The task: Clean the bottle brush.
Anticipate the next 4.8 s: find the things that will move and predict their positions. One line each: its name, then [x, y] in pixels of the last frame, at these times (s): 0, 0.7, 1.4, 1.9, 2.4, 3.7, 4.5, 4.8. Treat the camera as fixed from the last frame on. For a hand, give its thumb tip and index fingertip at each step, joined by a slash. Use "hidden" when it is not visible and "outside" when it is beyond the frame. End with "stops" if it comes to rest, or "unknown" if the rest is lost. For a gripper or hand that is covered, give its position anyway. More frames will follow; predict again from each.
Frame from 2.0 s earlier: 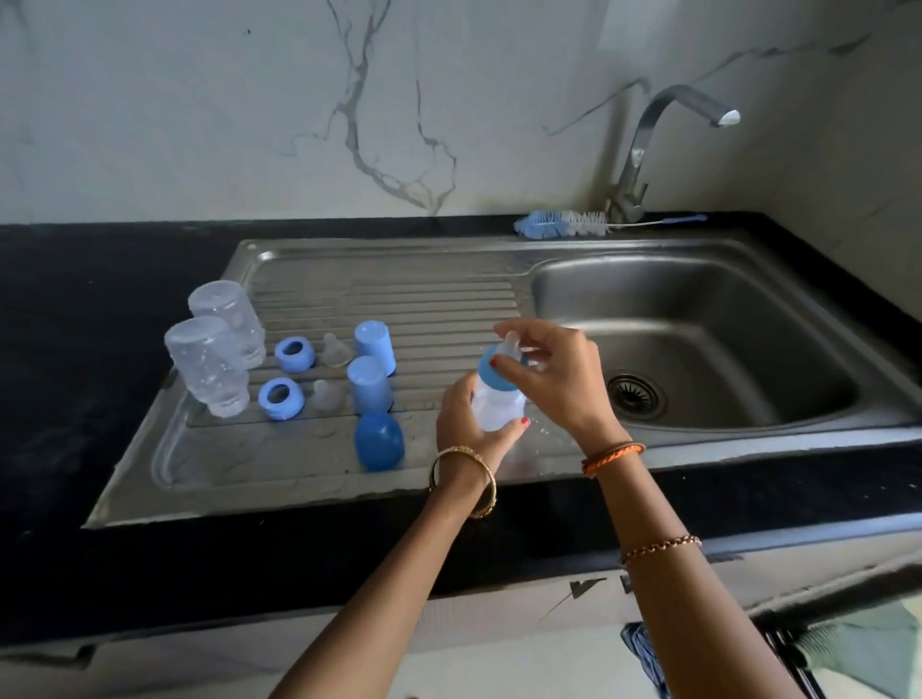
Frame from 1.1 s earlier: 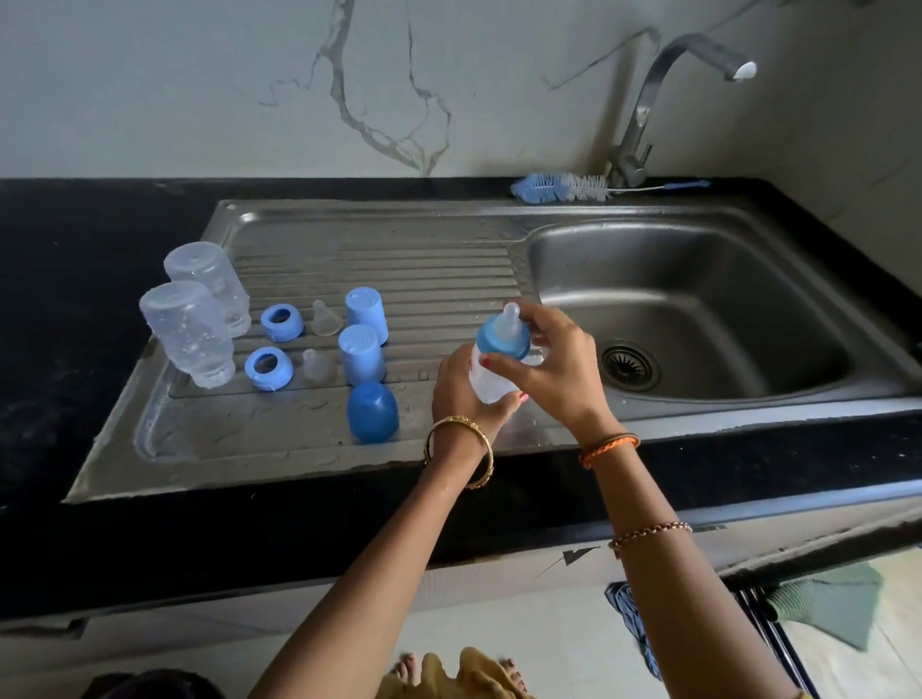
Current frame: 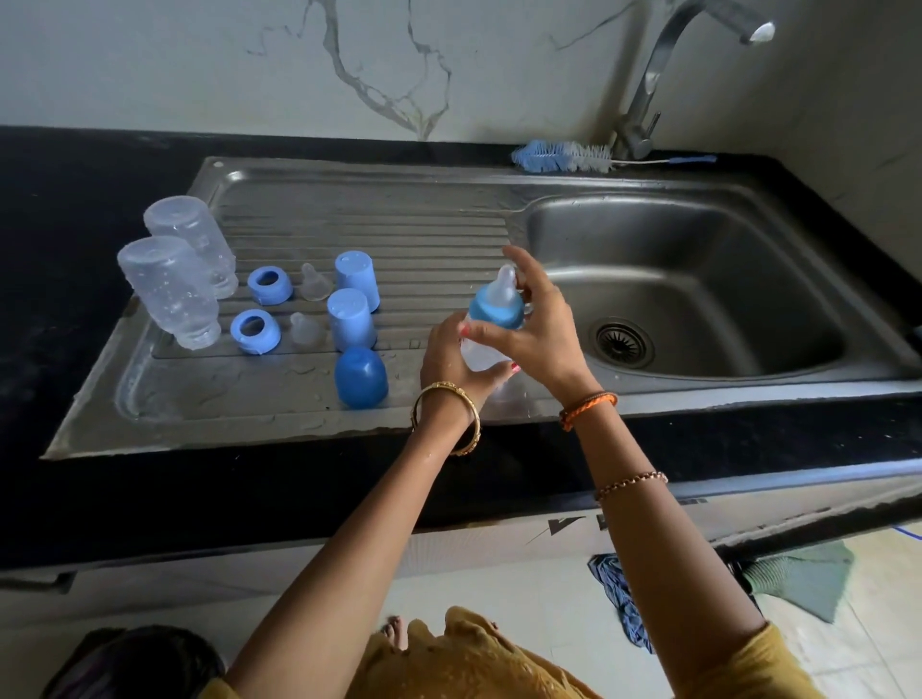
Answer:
small clear baby bottle: [486, 347] [484, 347] [488, 348] [485, 350] [531, 356] [518, 353] [474, 327] [300, 328]
blue collar with fitted nipple: [497, 304] [499, 305] [501, 303] [501, 303] [545, 309] [532, 293] [469, 267] [287, 273]
left hand: [516, 357]/[480, 315] [516, 360]/[479, 321] [517, 360]/[479, 323] [515, 360]/[477, 320] [572, 393]/[544, 316] [543, 371]/[533, 334] [530, 342]/[499, 306] [360, 317]/[311, 291]
right hand: [456, 329]/[501, 245] [471, 334]/[498, 243] [465, 313]/[498, 261] [465, 322]/[475, 295] [493, 287]/[497, 254] [493, 318]/[475, 257] [565, 266]/[540, 258] [385, 373]/[385, 339]

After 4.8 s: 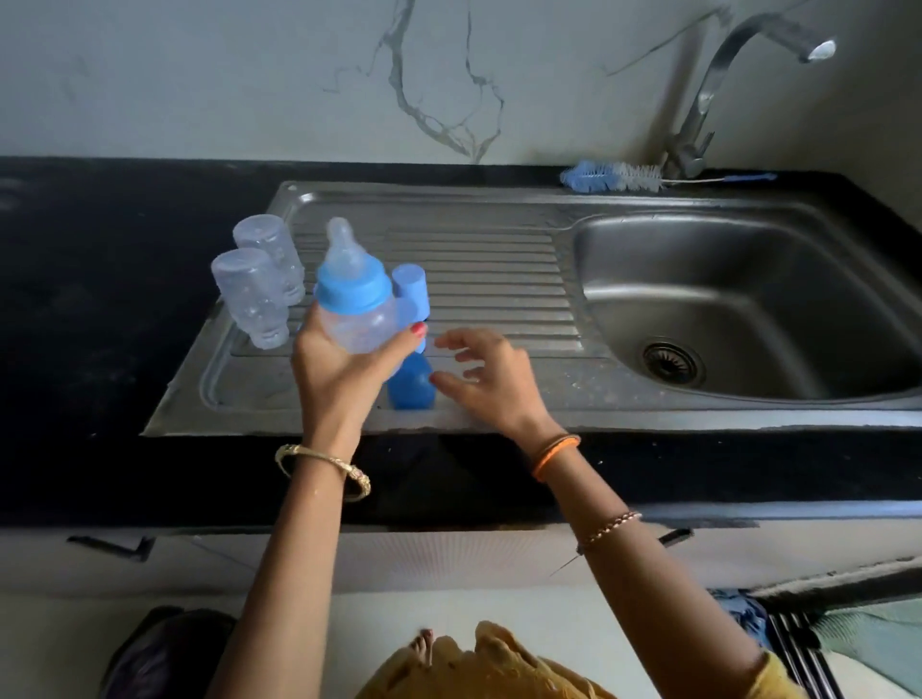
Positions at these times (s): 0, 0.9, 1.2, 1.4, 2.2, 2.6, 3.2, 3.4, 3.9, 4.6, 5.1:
small clear baby bottle: [360, 329] [510, 328] [512, 336] [512, 335] [515, 318] [531, 315] [558, 330] [567, 318] [552, 288] [574, 225] [527, 194]
blue collar with fitted nipple: [351, 280] [522, 279] [529, 294] [535, 302] [543, 313] [558, 314] [583, 319] [584, 298] [574, 268] [579, 197] [525, 171]
dark blue domed bottle cap: [411, 382] [663, 172] [636, 307] [659, 261] [577, 311] [593, 312] [609, 307] [605, 275] [600, 256] [583, 169] [522, 148]
left hand: [413, 321]/[371, 296] [552, 348]/[525, 306] [553, 361]/[524, 318] [548, 364]/[514, 314] [519, 354]/[521, 301] [524, 324]/[536, 295] [560, 371]/[557, 326] [577, 347]/[560, 313] [574, 319]/[559, 276] [601, 231]/[578, 212] [537, 189]/[517, 171]
right hand: [432, 375]/[433, 344] [673, 169]/[676, 144] [632, 298]/[658, 291] [664, 255]/[661, 245] [558, 330]/[574, 278] [553, 307]/[595, 296] [578, 288]/[591, 283] [584, 249]/[598, 262] [578, 282]/[589, 242] [620, 182]/[594, 187] [527, 205]/[531, 180]

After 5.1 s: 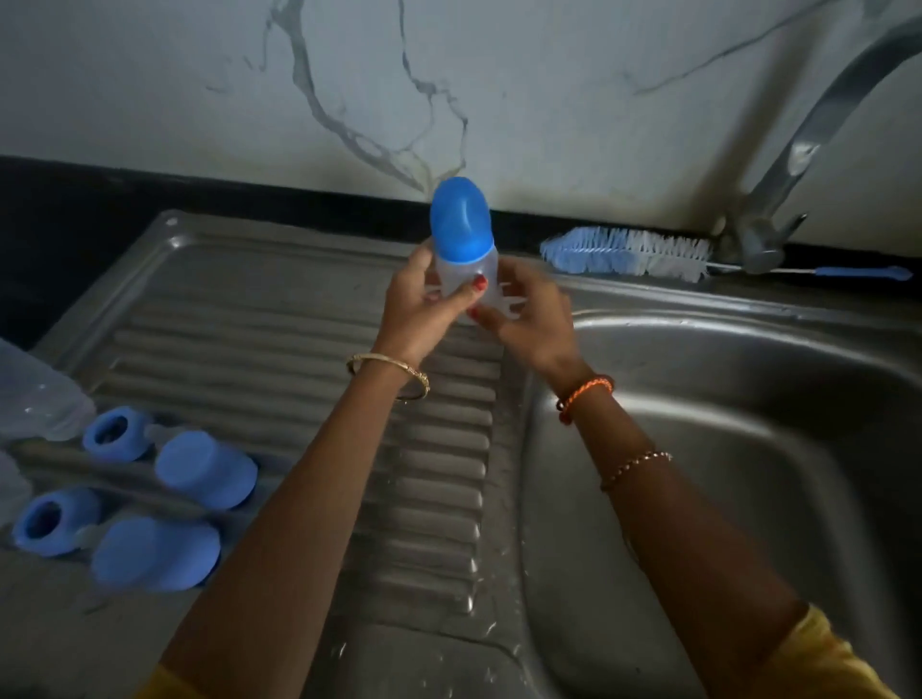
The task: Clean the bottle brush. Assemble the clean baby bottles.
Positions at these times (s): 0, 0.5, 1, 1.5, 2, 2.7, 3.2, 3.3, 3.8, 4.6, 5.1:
clear baby bottle: [10, 487] [10, 487] [10, 487] [10, 487] [10, 487] [10, 487] outside outside outside [475, 592] [301, 621]
left hand: [480, 283]/[458, 245] [468, 275]/[442, 230] [449, 276]/[415, 239] [437, 309]/[434, 289] [173, 539]/[167, 509] outside outside outside outside [195, 648]/[212, 645] outside/[263, 597]
right hand: [465, 304]/[484, 258] [449, 293]/[476, 262] [473, 304]/[489, 257] [506, 319]/[497, 289] [265, 541]/[264, 513] outside outside outside outside [456, 628]/[521, 604] [274, 675]/[364, 600]

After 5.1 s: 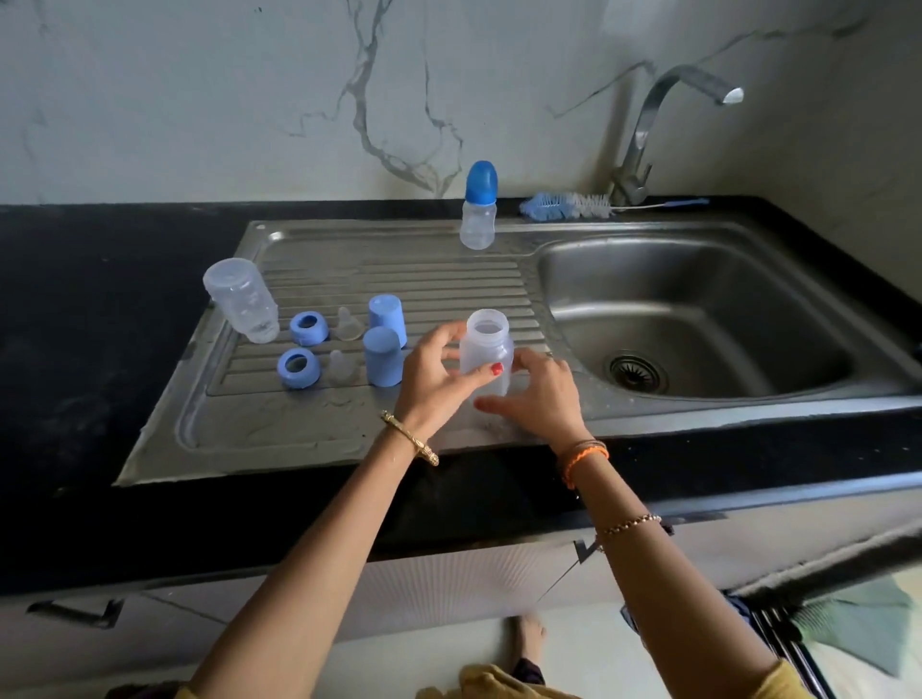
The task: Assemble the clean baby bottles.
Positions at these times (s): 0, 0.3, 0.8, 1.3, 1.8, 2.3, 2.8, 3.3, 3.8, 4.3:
light blue screw ring: [298, 368] [298, 368] [298, 368] [289, 353] [500, 247] [281, 351] [269, 343] [454, 261] [471, 250] [461, 231]
clear silicone nipple: [340, 366] [340, 366] [340, 366] [340, 366] [340, 366] [340, 366] [323, 338] [574, 187] [567, 257] [539, 212]
left hand: [501, 362]/[474, 327] [494, 372]/[465, 330] [310, 359]/[300, 338] [229, 366]/[227, 352] [357, 321]/[373, 325] [258, 331]/[282, 330] [246, 324]/[262, 324] [439, 244]/[451, 247] [469, 253]/[460, 234] [457, 197]/[466, 213]
right hand: [473, 394]/[504, 358] [469, 399]/[498, 364] [385, 334]/[371, 306] [279, 359]/[286, 327] [480, 271]/[498, 230] [288, 362]/[287, 300] [323, 314]/[320, 305] [569, 220]/[561, 221] [578, 248]/[576, 259] [536, 220]/[544, 185]

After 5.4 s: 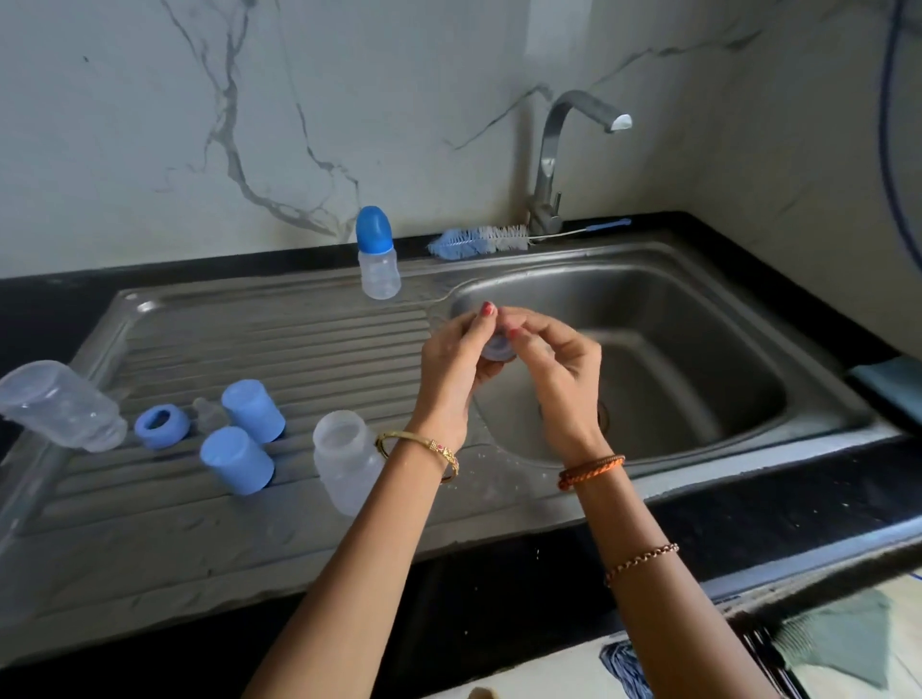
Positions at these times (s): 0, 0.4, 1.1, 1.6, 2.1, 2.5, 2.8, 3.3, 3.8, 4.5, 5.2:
light blue screw ring: [497, 343] [499, 337] [499, 340] [486, 358] [492, 358] [482, 356] [481, 352] [514, 353] [502, 361] [489, 356] [499, 366]
clear silicone nipple: [500, 344] [502, 342] [500, 343] [487, 360] [491, 360] [482, 359] [483, 355] [512, 356] [501, 364] [490, 356] [498, 368]
left hand: [492, 307]/[510, 315] [501, 332]/[502, 314] [497, 333]/[492, 316] [469, 358]/[478, 343] [475, 353]/[483, 342] [467, 353]/[478, 336] [473, 351]/[482, 349] [506, 353]/[512, 343] [493, 355]/[499, 344] [479, 348]/[481, 331] [489, 360]/[499, 345]
right hand: [507, 331]/[501, 312] [516, 340]/[508, 339] [511, 349]/[488, 331] [495, 359]/[482, 343] [498, 353]/[482, 344] [491, 348]/[475, 346] [497, 364]/[483, 346] [502, 360]/[496, 353] [496, 366]/[505, 378] [505, 354]/[487, 347] [503, 360]/[491, 357]

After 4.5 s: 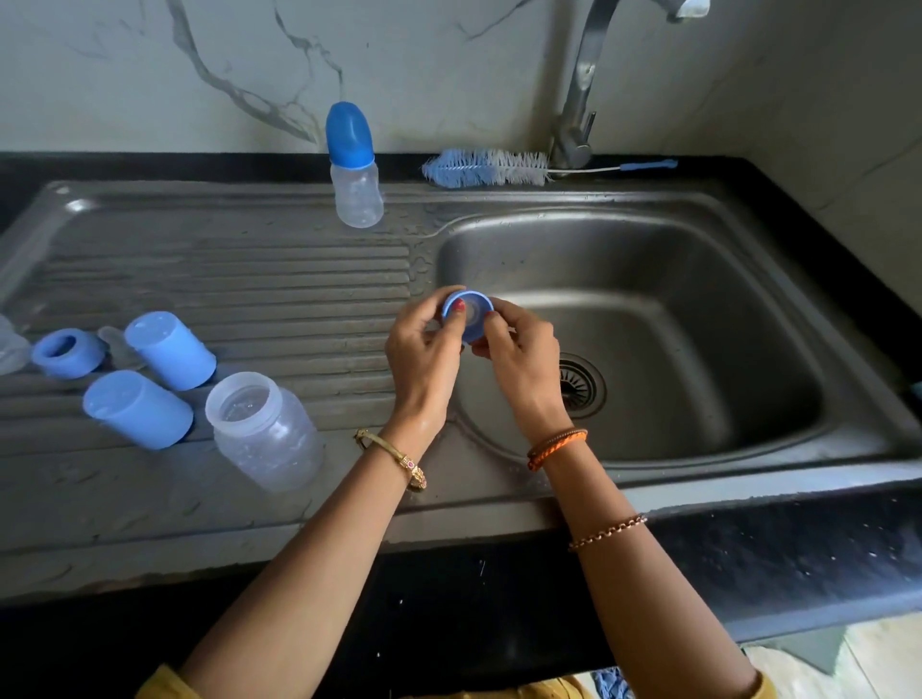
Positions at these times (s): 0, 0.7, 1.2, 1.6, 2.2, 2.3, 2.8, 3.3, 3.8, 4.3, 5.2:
light blue screw ring: [468, 316] [479, 330] [467, 315] [471, 318] [482, 266] [469, 269] [468, 293] [474, 300] [483, 307] [481, 309] [511, 311]
clear silicone nipple: [470, 316] [479, 331] [471, 317] [475, 322] [522, 280] [523, 270] [509, 287] [534, 292] [548, 338] [535, 297] [515, 306]
left hand: [456, 304]/[460, 284] [467, 321]/[481, 303] [461, 311]/[470, 306] [465, 312]/[475, 311] [472, 256]/[482, 247] [467, 264]/[479, 246] [473, 289]/[488, 271] [460, 286]/[480, 276] [466, 291]/[483, 277] [465, 295]/[477, 281] [503, 292]/[520, 278]
right hand: [487, 316]/[468, 303] [485, 322]/[471, 316] [496, 327]/[476, 303] [481, 330]/[473, 331] [531, 291]/[525, 301] [530, 281]/[520, 286] [502, 310]/[498, 265] [543, 273]/[518, 265] [577, 262]/[536, 301] [533, 285]/[536, 284] [507, 301]/[524, 290]

